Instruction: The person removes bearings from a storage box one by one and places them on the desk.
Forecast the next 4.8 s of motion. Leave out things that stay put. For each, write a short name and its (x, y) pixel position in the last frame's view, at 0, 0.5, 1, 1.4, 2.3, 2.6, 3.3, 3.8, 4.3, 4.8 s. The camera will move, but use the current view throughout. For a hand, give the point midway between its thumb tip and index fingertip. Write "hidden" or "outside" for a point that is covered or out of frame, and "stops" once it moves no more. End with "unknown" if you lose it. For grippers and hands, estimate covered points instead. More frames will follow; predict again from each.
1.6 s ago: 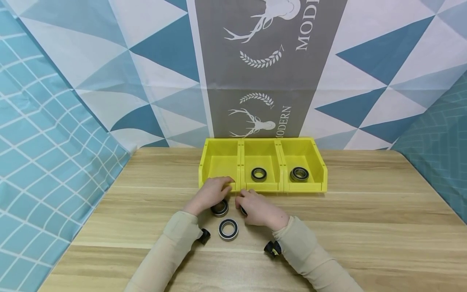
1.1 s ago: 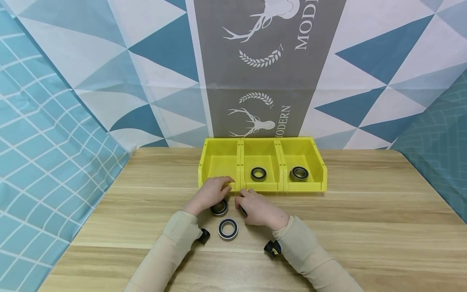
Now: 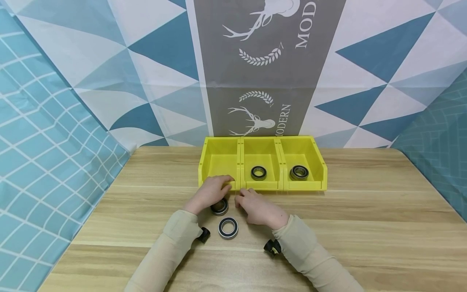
right hand: (240, 215) (240, 214) (240, 214) (240, 215) (250, 172) (248, 168) (247, 171) (248, 175) (249, 175) (249, 171)

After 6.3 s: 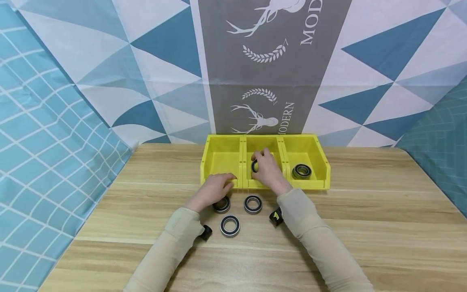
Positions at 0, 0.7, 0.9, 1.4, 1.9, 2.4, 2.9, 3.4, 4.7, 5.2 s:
black and silver ball bearing: (258, 166) (261, 168) (262, 169) (261, 175) (262, 181) (264, 189) (264, 197) (264, 208) (264, 222) (261, 224)
right hand: (248, 167) (252, 169) (252, 171) (251, 176) (250, 181) (252, 190) (254, 198) (254, 210) (255, 222) (252, 221)

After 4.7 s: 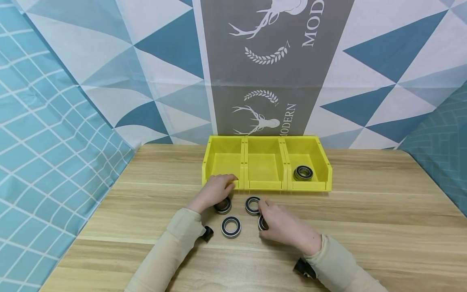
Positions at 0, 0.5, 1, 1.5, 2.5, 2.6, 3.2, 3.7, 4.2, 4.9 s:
right hand: (256, 223) (253, 222) (254, 224) (254, 224) (254, 226) (256, 221) (288, 179) (298, 166) stops

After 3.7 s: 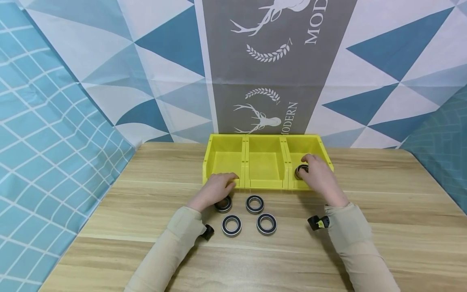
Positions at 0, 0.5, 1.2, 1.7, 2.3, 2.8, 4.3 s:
black and silver ball bearing: (304, 170) (304, 170) (304, 169) (305, 169) (306, 167) (305, 166) (295, 182)
right hand: (299, 165) (300, 166) (300, 167) (300, 167) (300, 165) (299, 165) (287, 182)

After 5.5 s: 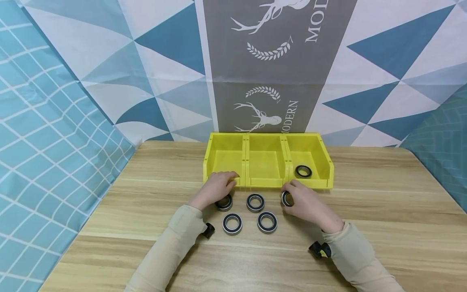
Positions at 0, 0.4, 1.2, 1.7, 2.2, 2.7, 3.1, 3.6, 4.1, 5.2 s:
right hand: (279, 202) (280, 208) (280, 208) (282, 208) (282, 209) (283, 205) (292, 184) (298, 166) (295, 170) (293, 171)

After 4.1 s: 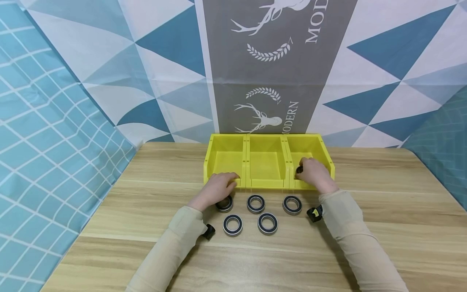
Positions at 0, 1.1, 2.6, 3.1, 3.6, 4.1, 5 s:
black and silver ball bearing: (301, 170) (300, 169) (310, 175) (310, 192) (308, 207) (306, 216) (303, 220)
right hand: (296, 171) (293, 171) (303, 174) (302, 192) (299, 207) (298, 220) (296, 223)

